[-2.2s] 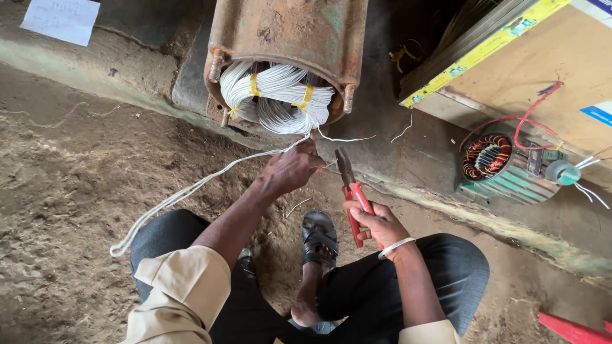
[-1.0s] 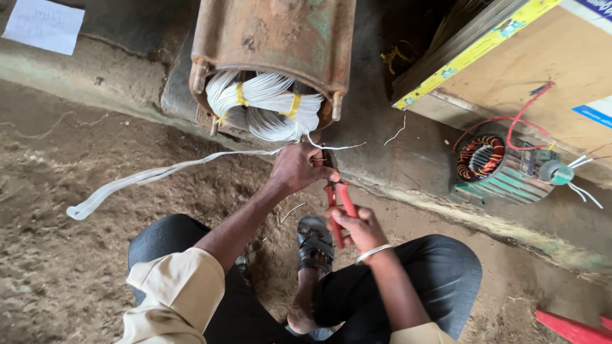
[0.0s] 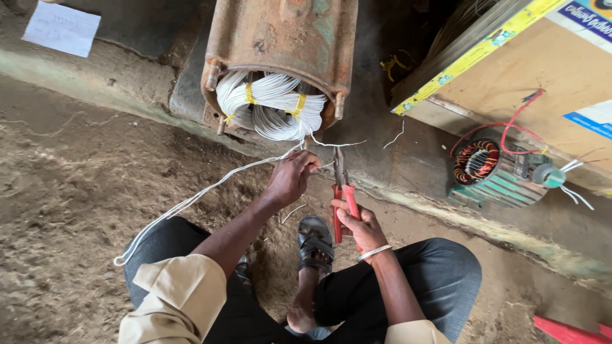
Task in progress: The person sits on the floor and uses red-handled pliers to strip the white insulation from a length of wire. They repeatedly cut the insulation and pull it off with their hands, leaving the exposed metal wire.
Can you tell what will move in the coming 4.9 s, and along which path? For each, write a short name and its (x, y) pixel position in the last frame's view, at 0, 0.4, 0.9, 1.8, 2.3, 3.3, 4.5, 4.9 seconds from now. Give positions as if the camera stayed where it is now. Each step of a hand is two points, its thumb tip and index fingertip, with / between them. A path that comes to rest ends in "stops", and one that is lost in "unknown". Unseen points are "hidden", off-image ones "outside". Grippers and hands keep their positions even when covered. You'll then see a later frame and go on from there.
red-handled pliers: (343, 191) (339, 193) (335, 190) (342, 195) (348, 201) (366, 196) (370, 140) (378, 140)
long looped white wire: (216, 183) (211, 178) (208, 181) (207, 174) (213, 188) (214, 185) (218, 185) (221, 184)
left hand: (310, 165)/(315, 163) (314, 159)/(318, 159) (315, 160)/(320, 160) (328, 168)/(307, 171) (329, 195)/(313, 180) (332, 188)/(315, 172) (311, 164)/(312, 170) (314, 165)/(317, 169)
right hand: (339, 211)/(333, 203) (336, 215)/(331, 204) (327, 210)/(324, 204) (332, 198)/(323, 200) (354, 221)/(341, 222) (362, 202)/(351, 206) (354, 155)/(353, 148) (332, 199)/(334, 183)

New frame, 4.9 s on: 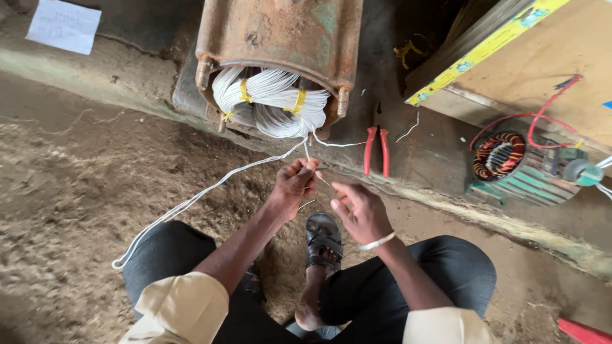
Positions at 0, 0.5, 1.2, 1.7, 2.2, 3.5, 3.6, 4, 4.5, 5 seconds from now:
left hand: (314, 162)/(317, 166) (310, 179)/(316, 187) (298, 196)/(292, 185) (297, 196)/(297, 201) (301, 196)/(299, 199) (312, 179)/(308, 188) (305, 180)/(305, 181) (324, 185)/(322, 169) (314, 174)/(321, 170) (324, 181)/(321, 188)
right hand: (331, 200)/(334, 182) (323, 202)/(324, 189) (306, 182)/(301, 182) (301, 181)/(301, 187) (314, 172)/(310, 174) (323, 192)/(328, 195) (330, 188)/(331, 190) stops

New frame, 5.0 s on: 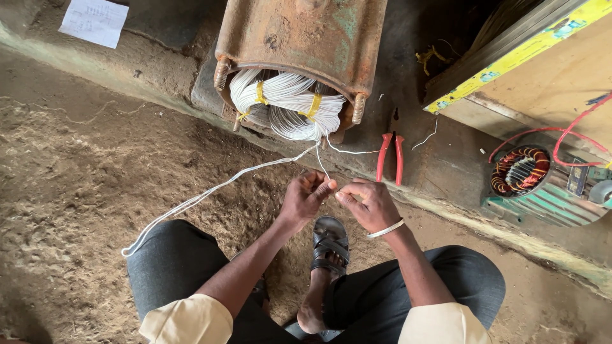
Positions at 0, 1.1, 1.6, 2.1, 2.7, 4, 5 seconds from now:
red-handled pliers: (392, 144) (392, 144) (392, 144) (390, 143) (426, 190) (352, 193) (358, 195)
left hand: (334, 185)/(330, 191) (331, 176)/(334, 168) (336, 172)/(338, 163) (331, 168)/(339, 162) (331, 162)/(336, 160) (349, 184)/(338, 161) (338, 169)/(336, 157)
right hand: (338, 194)/(342, 194) (349, 187)/(357, 185) (356, 183)/(365, 185) (372, 176)/(393, 160) (409, 202)/(396, 204) (347, 209)/(343, 210) (358, 209)/(348, 212)

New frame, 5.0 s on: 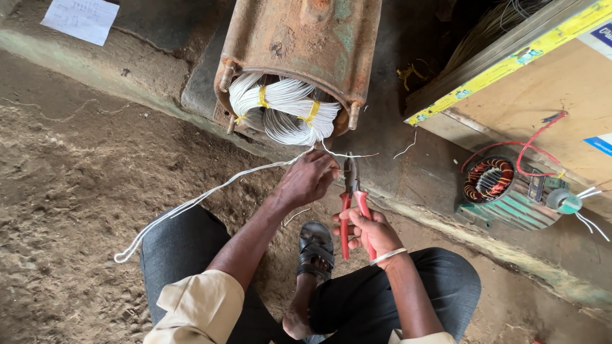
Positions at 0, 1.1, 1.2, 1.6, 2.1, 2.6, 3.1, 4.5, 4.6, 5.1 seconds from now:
red-handled pliers: (354, 198) (349, 201) (347, 200) (348, 201) (364, 197) (376, 174) (381, 150) (384, 156) (405, 148) (360, 212)
short white wire lead: (344, 156) (344, 156) (344, 156) (344, 156) (344, 156) (344, 156) (344, 156) (339, 169) (339, 171) (348, 166)
left hand: (335, 172)/(333, 161) (334, 188)/(331, 169) (337, 190)/(329, 172) (338, 190)/(328, 171) (340, 193)/(326, 175) (330, 180)/(332, 173) (329, 175)/(329, 174) (331, 172)/(329, 167) (333, 171)/(332, 167) (340, 169)/(343, 163)
right hand: (354, 211)/(343, 214) (348, 217)/(342, 225) (349, 217)/(342, 224) (348, 217)/(341, 225) (363, 204)/(351, 209) (368, 171)/(371, 172) (380, 166)/(382, 151) (382, 170)/(378, 168) (391, 174)/(395, 170) (360, 241)/(348, 220)

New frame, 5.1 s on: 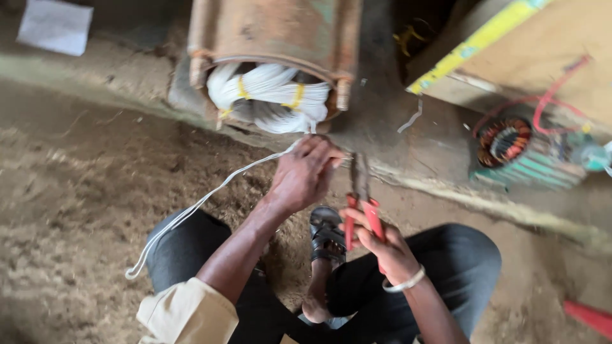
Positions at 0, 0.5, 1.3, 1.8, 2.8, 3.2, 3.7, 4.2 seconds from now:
red-handled pliers: (361, 204) (353, 198) (357, 197) (365, 199) (398, 123) stops
short white wire lead: (344, 158) (339, 161) (331, 165) (327, 163) (320, 158) stops
left hand: (335, 162)/(337, 155) (337, 165)/(337, 158) (347, 183)/(329, 144) (352, 185)/(322, 171) (316, 179)/(321, 163) (315, 167)/(318, 163) (326, 168)/(328, 164) (334, 172)/(333, 167)
right hand: (364, 234)/(350, 212) (352, 226)/(342, 220) (356, 223)/(346, 223) (368, 219)/(350, 223) (382, 147)/(374, 140) (355, 166)/(356, 161) (340, 164)/(339, 162) (340, 162)/(342, 166)

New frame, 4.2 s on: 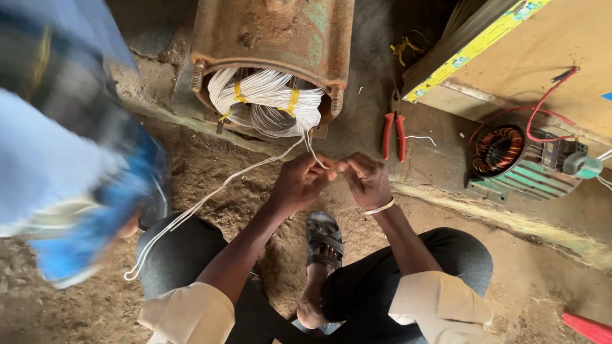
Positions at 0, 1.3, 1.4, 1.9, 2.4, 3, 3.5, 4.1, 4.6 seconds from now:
left hand: (332, 173)/(331, 168) (326, 164)/(325, 164) (326, 164)/(323, 164) (322, 162)/(321, 160) (321, 161)/(318, 155) (316, 172)/(317, 158) (321, 167)/(326, 164) stops
right hand: (338, 163)/(341, 167) (334, 170)/(338, 159) (335, 168)/(339, 158) (337, 170)/(342, 165) (330, 172)/(336, 167) (336, 169)/(340, 168) (338, 169)/(338, 170) (341, 167)/(339, 170) (341, 164)/(341, 166)

